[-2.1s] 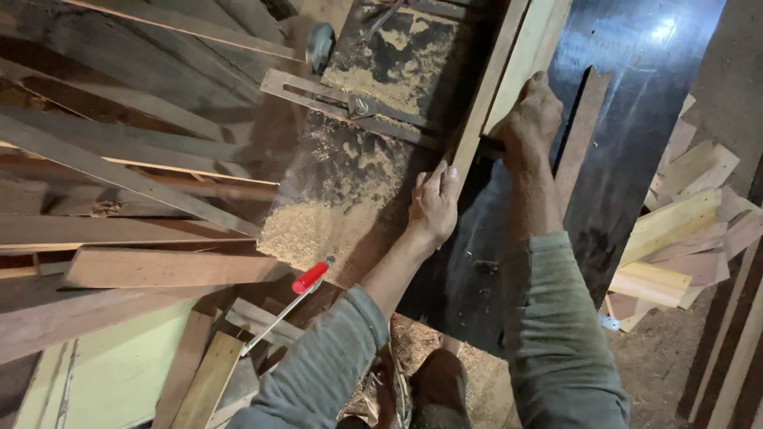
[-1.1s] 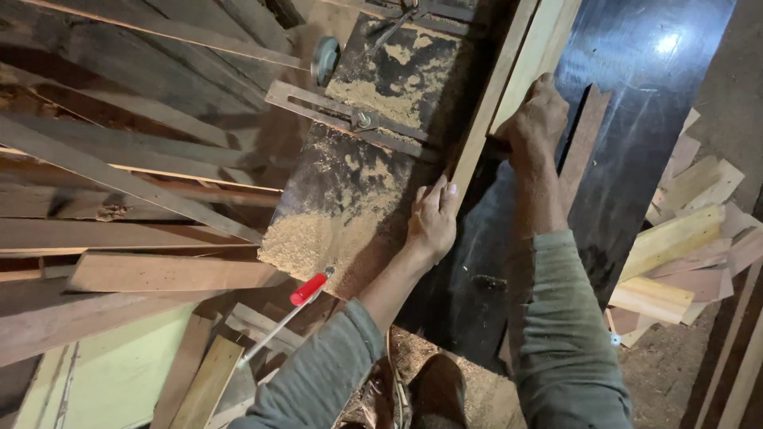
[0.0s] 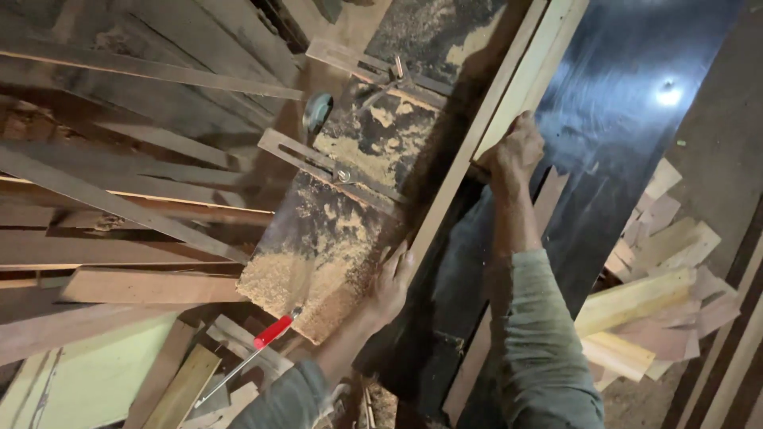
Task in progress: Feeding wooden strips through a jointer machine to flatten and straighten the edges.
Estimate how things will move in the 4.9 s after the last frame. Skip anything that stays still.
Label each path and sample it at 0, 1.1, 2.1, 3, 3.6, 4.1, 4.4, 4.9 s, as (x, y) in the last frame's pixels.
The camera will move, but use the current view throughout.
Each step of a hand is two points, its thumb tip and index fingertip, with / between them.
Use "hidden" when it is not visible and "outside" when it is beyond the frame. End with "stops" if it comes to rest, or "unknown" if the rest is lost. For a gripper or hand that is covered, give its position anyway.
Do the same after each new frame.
pale wooden board: (536, 66) outside (552, 130) outside (376, 424) (391, 366) (404, 346) (417, 314)
left hand: (414, 252)/(409, 243) (413, 250)/(409, 240) (396, 245)/(397, 221) outside (369, 424)/(378, 389) outside/(331, 422) outside/(340, 404) (349, 425)/(353, 382)
right hand: (526, 116)/(508, 124) (556, 35)/(555, 54) (505, 195)/(535, 198) outside outside/(373, 417) (396, 363)/(410, 346) (417, 333)/(417, 331) (435, 304)/(443, 290)

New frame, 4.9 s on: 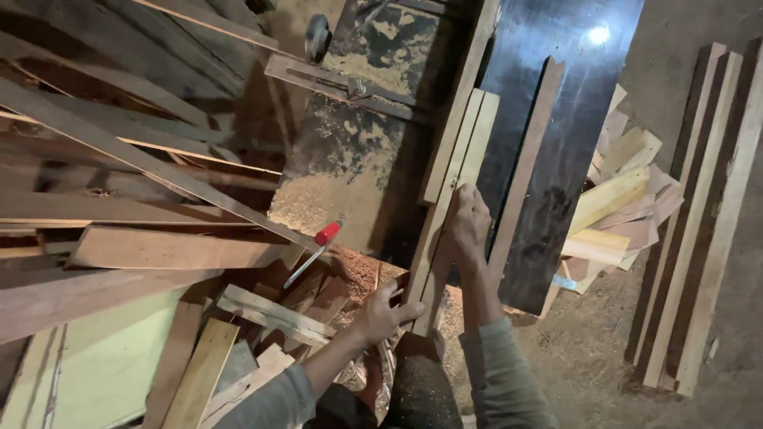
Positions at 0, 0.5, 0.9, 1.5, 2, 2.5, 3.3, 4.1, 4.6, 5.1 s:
pale wooden board: (452, 205) (463, 193) (464, 186) (466, 169) (471, 149) (477, 134) (487, 114) (485, 101) (489, 94) (491, 84)
left hand: (410, 313)/(400, 283) (415, 322)/(435, 279) (422, 304)/(437, 272) (412, 290)/(439, 257) (418, 271)/(440, 243) (420, 255)/(445, 227) (421, 241)/(450, 206) (427, 218)/(451, 190) (436, 207)/(460, 179) (446, 199)/(465, 167)
right hand: (469, 189)/(467, 185) (475, 178)/(473, 198) (474, 160)/(476, 163) (477, 150)/(469, 156) (482, 133)/(475, 142) (481, 138)/(473, 140) (464, 189)/(464, 186) (474, 171)/(476, 162) (478, 158)/(479, 150) (484, 147)/(476, 144)

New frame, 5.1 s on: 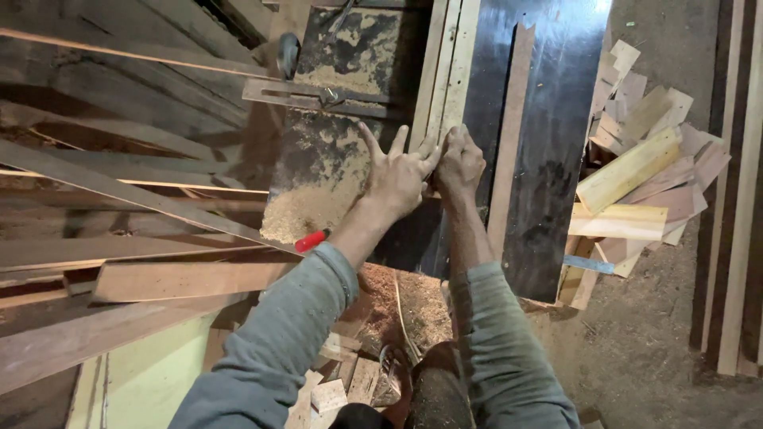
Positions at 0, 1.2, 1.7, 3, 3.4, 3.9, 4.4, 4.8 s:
pale wooden board: (452, 62) (457, 49) (461, 34) (466, 9) (469, 1) outside outside outside
left hand: (426, 188)/(442, 152) (431, 154)/(445, 122) (434, 141)/(449, 109) (438, 107)/(452, 75) (442, 97)/(453, 64) (441, 89)/(455, 57) (442, 82)/(456, 50) (449, 58)/(463, 19)
right hand: (458, 128)/(453, 128) (463, 97)/(452, 105) (465, 82)/(453, 91) (471, 52)/(457, 69) (474, 42)/(459, 59) (473, 32)/(458, 48) (474, 27)/(460, 43) outside/(475, 25)

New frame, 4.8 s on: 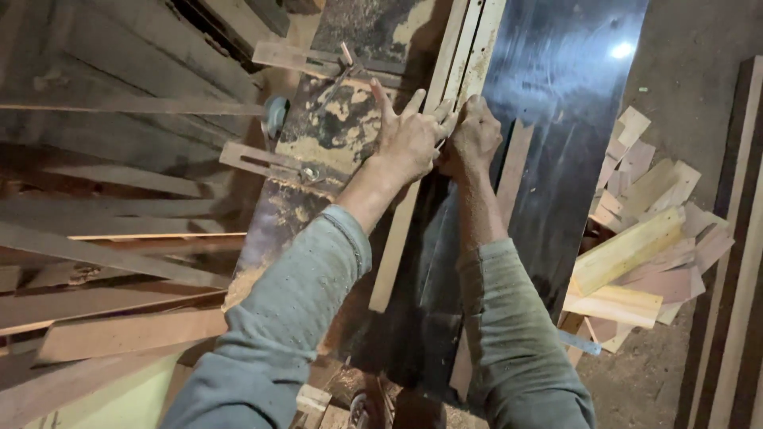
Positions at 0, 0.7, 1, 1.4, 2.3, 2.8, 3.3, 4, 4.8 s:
pale wooden board: (476, 54) outside outside (587, 71) (749, 410) outside (388, 370) (396, 310) (404, 276)
left hand: (439, 153)/(458, 115) (479, 55)/(476, 12) (482, 36)/outside (583, 120)/(544, 84) outside/(651, 427) outside outside/(367, 423) (364, 427)/(370, 400) outside/(380, 399)
right hand: (478, 101)/(469, 127) (608, 277)/(603, 258) (618, 321)/(602, 312) (668, 209)/(654, 201) outside/(675, 427) outside/(484, 413) (384, 343)/(395, 329) (403, 296)/(404, 319) (417, 257)/(414, 281)

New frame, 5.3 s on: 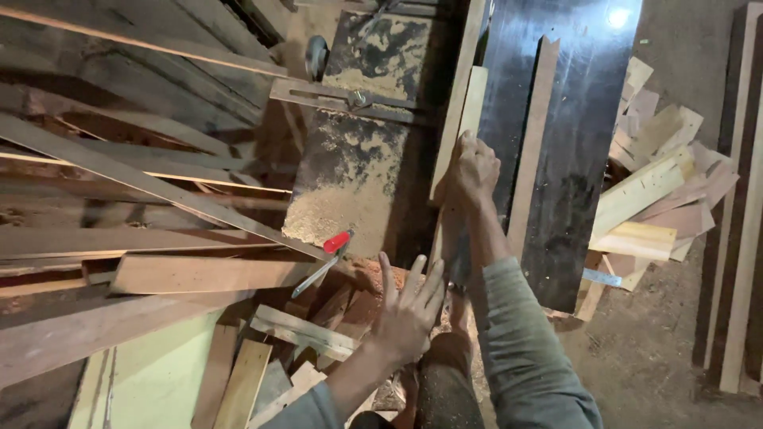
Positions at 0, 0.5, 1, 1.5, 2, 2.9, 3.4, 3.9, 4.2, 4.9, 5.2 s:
pale wooden board: (460, 161) (460, 159) (461, 148) (465, 134) (466, 123) (467, 109) (471, 103) (473, 125) (472, 120) (469, 112) (470, 111)
notched wooden push stick: (531, 155) (531, 155) (531, 155) (531, 155) (531, 155) (531, 155) (531, 155) (525, 155) (533, 176) (506, 246) (510, 244)
left hand: (421, 317)/(446, 279) (442, 295)/(435, 289) (437, 285)/(433, 284) (437, 276)/(435, 272) (427, 272)/(433, 266) (434, 263)/(436, 261) (445, 248)/(441, 241) (444, 233)/(456, 207) (442, 227)/(455, 198) (438, 213)/(455, 179) (441, 207)/(459, 170)
right hand: (471, 133)/(463, 154) (443, 150)/(489, 135) (445, 135)/(489, 121) (451, 123)/(492, 109) (456, 111)/(497, 100) (457, 103)/(499, 89) (466, 100)/(493, 82) (503, 193)/(521, 186) (529, 207)/(539, 185) (507, 250)/(501, 226) (509, 245)/(505, 219)

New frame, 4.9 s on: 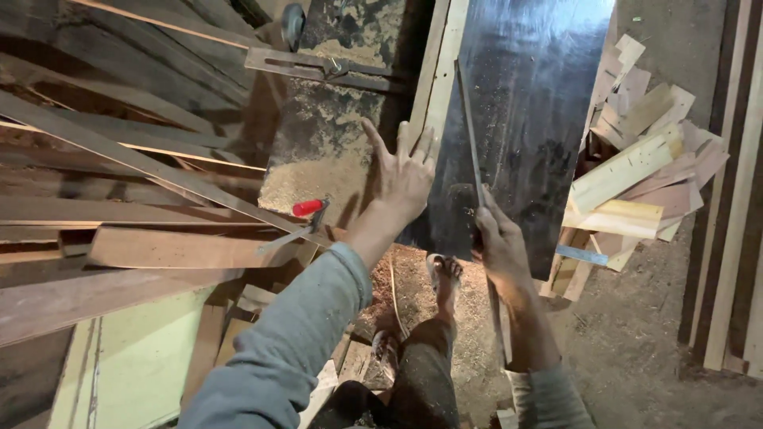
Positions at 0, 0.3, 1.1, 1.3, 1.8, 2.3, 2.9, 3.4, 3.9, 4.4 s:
pale wooden board: (446, 72) (446, 71) (449, 65) (450, 64) (449, 69) (447, 79) (447, 69) (445, 63) (442, 51) (443, 46)
notched wooden push stick: (482, 209) (487, 205) (502, 190) (508, 190) (499, 271) (486, 280) (473, 277) (473, 267) (472, 239) (485, 227)
left hand: (416, 178)/(433, 143) (418, 171)/(437, 134) (426, 151)/(442, 115) (428, 143)/(447, 106) (425, 126)/(450, 99) (433, 141)/(451, 94) (431, 134)/(453, 88) (431, 124)/(420, 69) (404, 81)/(420, 87) (416, 84)/(418, 86)
right hand: (483, 213)/(478, 190) (485, 208)/(481, 182) (495, 190)/(485, 170) (500, 194)/(486, 186) (507, 273)/(489, 246) (489, 279)/(474, 280) (481, 265)/(459, 237) (476, 246)/(455, 225) (482, 225)/(460, 210) (489, 208)/(476, 192)

